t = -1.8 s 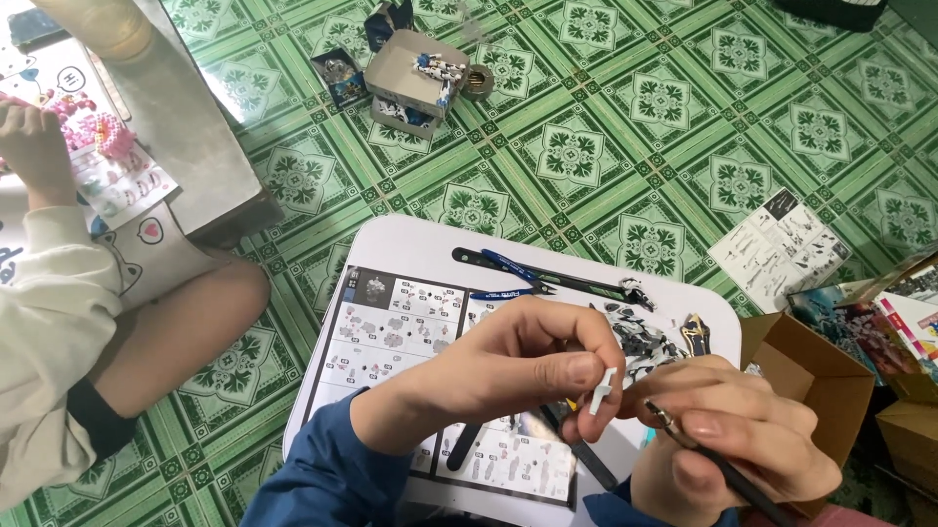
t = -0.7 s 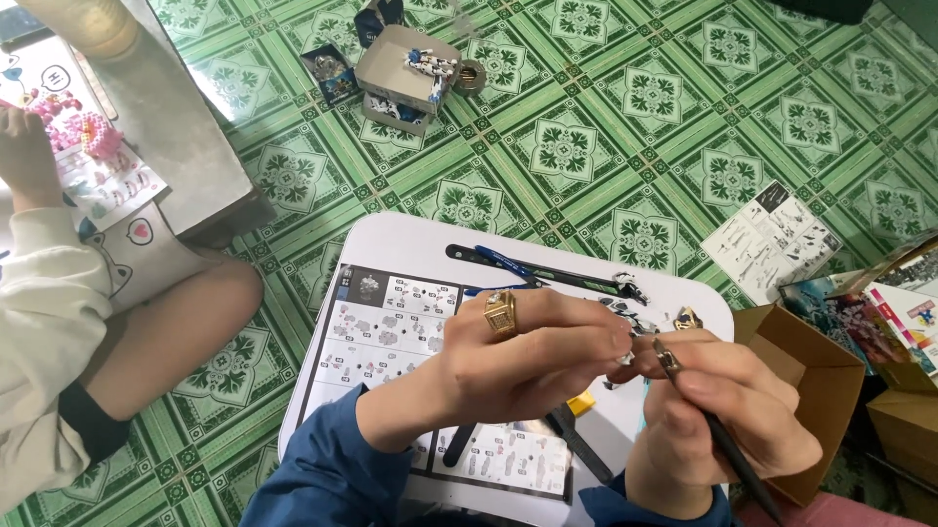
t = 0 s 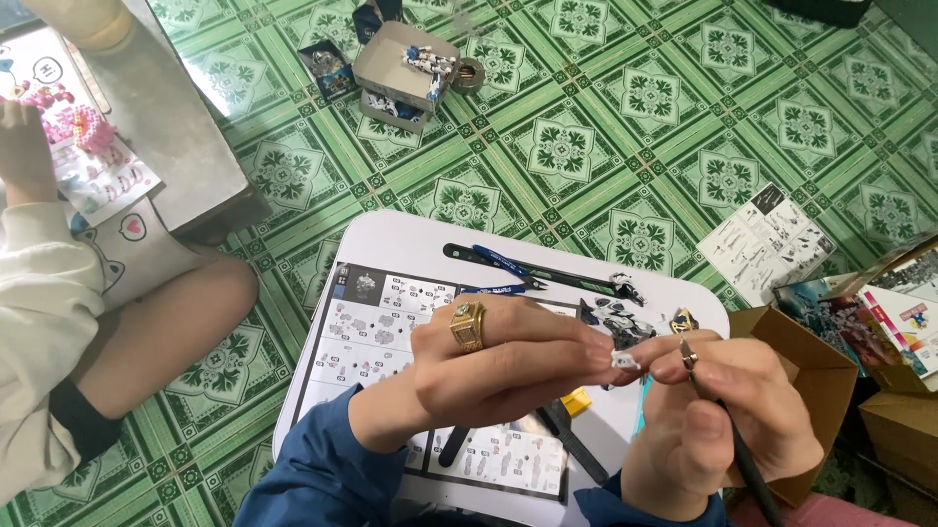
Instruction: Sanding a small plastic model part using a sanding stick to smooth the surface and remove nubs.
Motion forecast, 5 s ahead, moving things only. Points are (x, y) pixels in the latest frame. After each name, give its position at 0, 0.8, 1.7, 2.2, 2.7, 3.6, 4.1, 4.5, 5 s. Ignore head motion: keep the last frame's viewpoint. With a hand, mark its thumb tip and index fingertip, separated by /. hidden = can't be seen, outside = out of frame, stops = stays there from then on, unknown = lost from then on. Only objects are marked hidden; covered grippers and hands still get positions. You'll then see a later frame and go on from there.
small white plastic model part: (624, 360) (635, 377) (656, 364) (635, 356) (622, 351) (633, 345) (624, 366) (610, 381) (613, 377)
black hobby knife: (730, 432) (696, 421) (695, 416) (692, 412) (688, 410) (699, 410) (712, 455) (690, 457) (684, 456)
left hand: (604, 375)/(598, 359) (609, 387)/(605, 382) (599, 348)/(591, 322) (608, 360)/(603, 356) (601, 363)/(597, 363) (621, 371)/(627, 337) (609, 394)/(586, 363) (608, 407)/(576, 382) (610, 406)/(579, 388)
right hand: (714, 415)/(711, 376) (648, 392)/(646, 362) (666, 376)/(668, 351) (660, 363)/(663, 340) (642, 356)/(645, 337) (642, 351)/(667, 333) (674, 428)/(686, 397) (657, 438)/(664, 405) (652, 438)/(660, 407)

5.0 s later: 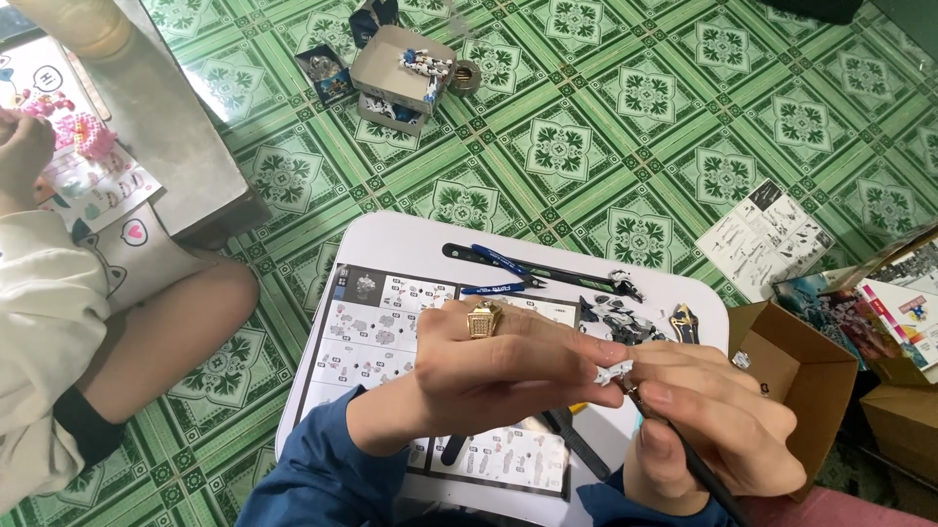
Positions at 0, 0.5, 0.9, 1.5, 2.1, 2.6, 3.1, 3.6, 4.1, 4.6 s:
small white plastic model part: (613, 372) (614, 369) (612, 367) (614, 364) (614, 363) (615, 350) (621, 340) (614, 306) (609, 308) (620, 327)
black hobby knife: (684, 449) (684, 445) (674, 442) (675, 438) (680, 457) (690, 461) (739, 462) (677, 443) (687, 416) (695, 418)
left hand: (610, 400)/(579, 383) (609, 398)/(585, 380) (608, 394)/(582, 377) (607, 389)/(579, 375) (607, 390)/(585, 369) (605, 374)/(592, 360) (606, 355)/(596, 339) (594, 326)/(599, 307) (583, 307)/(582, 297) (589, 337)/(604, 319)
right hand: (652, 433)/(660, 401) (652, 428)/(661, 397) (650, 425)/(658, 392) (652, 417)/(662, 388) (652, 417)/(661, 385) (649, 407)/(658, 379) (627, 346)/(644, 326) (612, 319)/(634, 301) (614, 318)/(635, 308) (621, 330)/(644, 333)

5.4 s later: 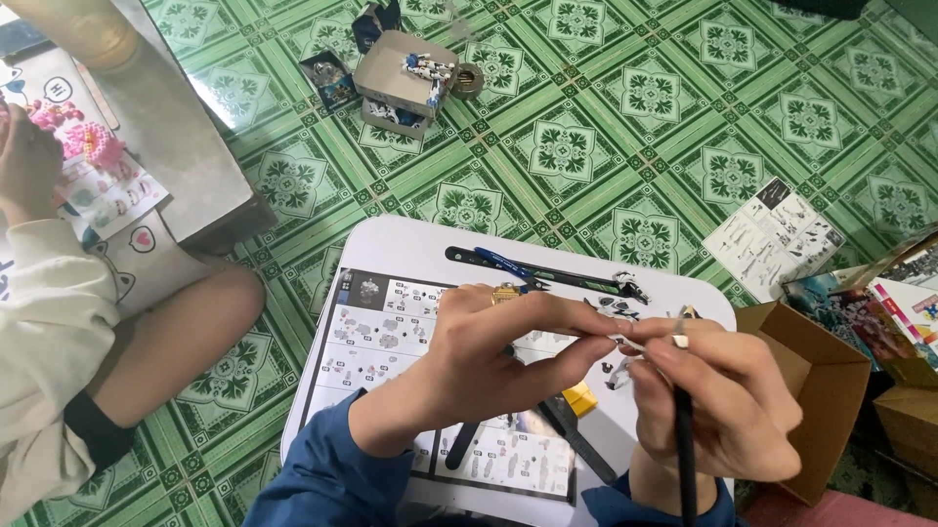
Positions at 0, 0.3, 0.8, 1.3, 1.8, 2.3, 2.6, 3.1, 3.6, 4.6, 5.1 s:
small white plastic model part: (624, 343) (624, 346) (624, 345) (625, 346) (617, 352) (562, 301) (627, 331) (636, 334) (554, 306) (633, 343) (611, 333)
black hobby knife: (684, 427) (669, 444) (641, 428) (639, 427) (650, 446) (605, 351) (596, 426) (549, 400) stops
black sanding stick with white edge: (465, 439) (465, 439) (465, 439) (465, 439) (465, 439) (465, 439) (465, 439) (413, 519) outside outside (680, 453)
left hand: (597, 341)/(603, 328) (594, 345)/(602, 332) (593, 352)/(594, 328) (592, 353)/(594, 329) (586, 348)/(593, 327) (542, 303)/(532, 286) (609, 341)/(609, 320) (602, 341)/(600, 324) (534, 323)/(535, 306) (608, 377)/(618, 362) (580, 351)/(584, 328)
right hand: (645, 368)/(667, 353) (636, 410)/(668, 391) (614, 379)/(654, 363) (611, 374)/(644, 364) (616, 407)/(644, 386) (580, 318)/(575, 301) (574, 311)/(575, 295) (533, 437)/(507, 406) (536, 412)/(525, 383) (640, 349)/(646, 337) (639, 370)/(661, 324)

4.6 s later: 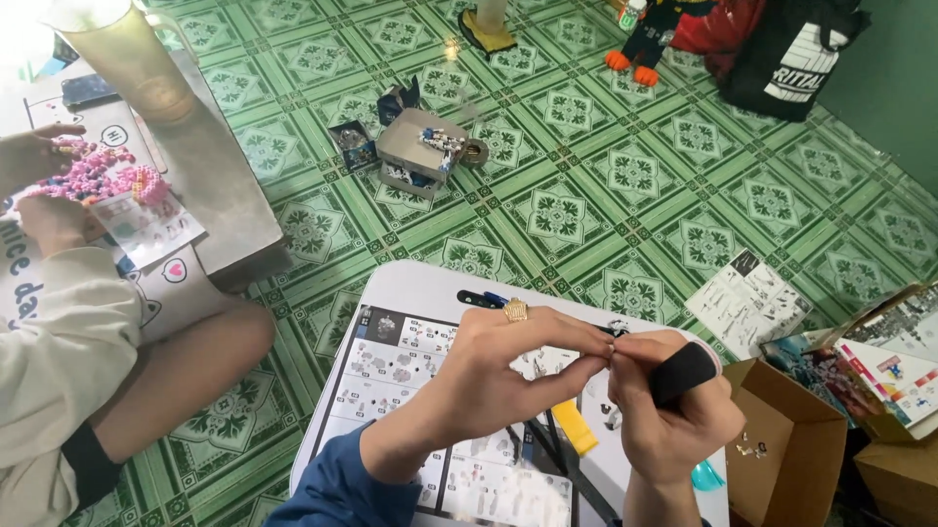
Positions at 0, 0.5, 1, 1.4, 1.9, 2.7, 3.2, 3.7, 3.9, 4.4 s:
small white plastic model part: (613, 347) (594, 332) (593, 340) stops
black sanding stick with white edge: (680, 373) (634, 353) (592, 344) (579, 345) (556, 346) (553, 350) (552, 346) stops
left hand: (593, 371)/(600, 353) (569, 350)/(572, 328) (563, 350)/(565, 331) (573, 358)/(582, 322) (571, 356)/(576, 333) (576, 363)/(579, 341) (576, 360)/(579, 338) (568, 352)/(574, 335) (567, 354)/(573, 335) (578, 362)/(580, 338)
right hand: (620, 359)/(624, 346) (620, 378)/(636, 333) (608, 391)/(609, 350) (608, 386)/(611, 350) (613, 384)/(612, 351) (618, 389)/(621, 359) stops

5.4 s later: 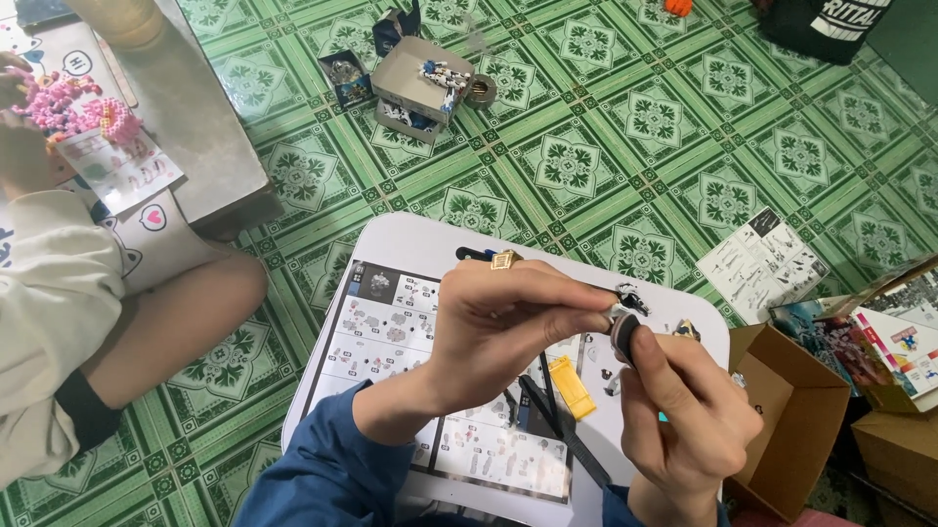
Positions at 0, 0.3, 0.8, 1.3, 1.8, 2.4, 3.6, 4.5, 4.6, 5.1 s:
small white plastic model part: (617, 313) (616, 314) (620, 316) (669, 354) (657, 349) (648, 346) (646, 361) (636, 335) (636, 330) (629, 330)
black sanding stick with white edge: (624, 338) (630, 342) (631, 339) (745, 379) (742, 376) (765, 405) (753, 424) (667, 354) (668, 352) (657, 351)
left hand: (591, 328)/(600, 304) (589, 331)/(600, 306) (594, 334)/(602, 312) (626, 362)/(651, 352) (632, 363)/(652, 338) (618, 361)/(630, 353) (609, 377)/(639, 376) (608, 354)/(617, 345) stops
right hand: (633, 370)/(638, 334) (635, 372)/(646, 340) (642, 368)/(662, 327) (666, 368)/(671, 349) (655, 371)/(675, 344) (678, 388)/(688, 345) (656, 387)/(666, 368) (675, 367)/(690, 325) (675, 365)/(690, 325) (660, 364)/(680, 324)

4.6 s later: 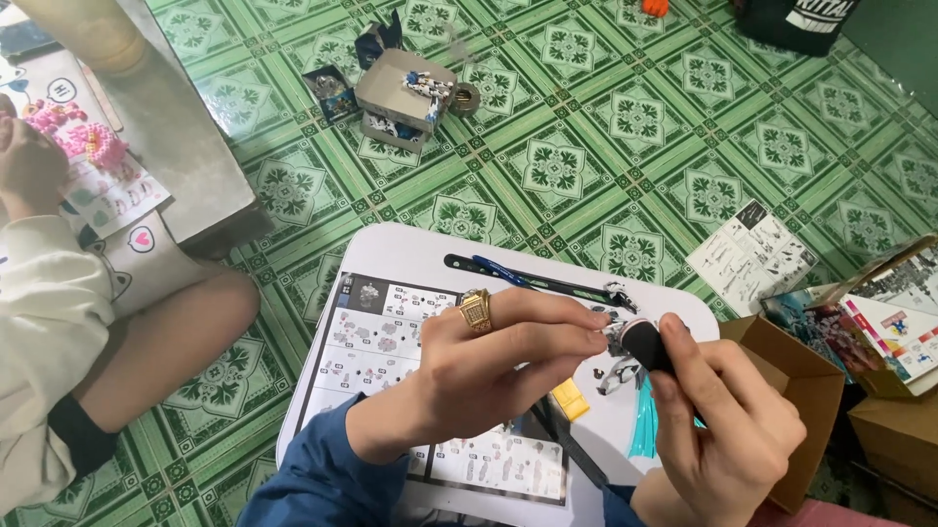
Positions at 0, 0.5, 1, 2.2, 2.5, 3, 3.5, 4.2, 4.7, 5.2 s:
right hand: (657, 364)/(668, 324) (642, 363)/(659, 323) (642, 355)/(661, 321) (642, 350)/(662, 314) stops

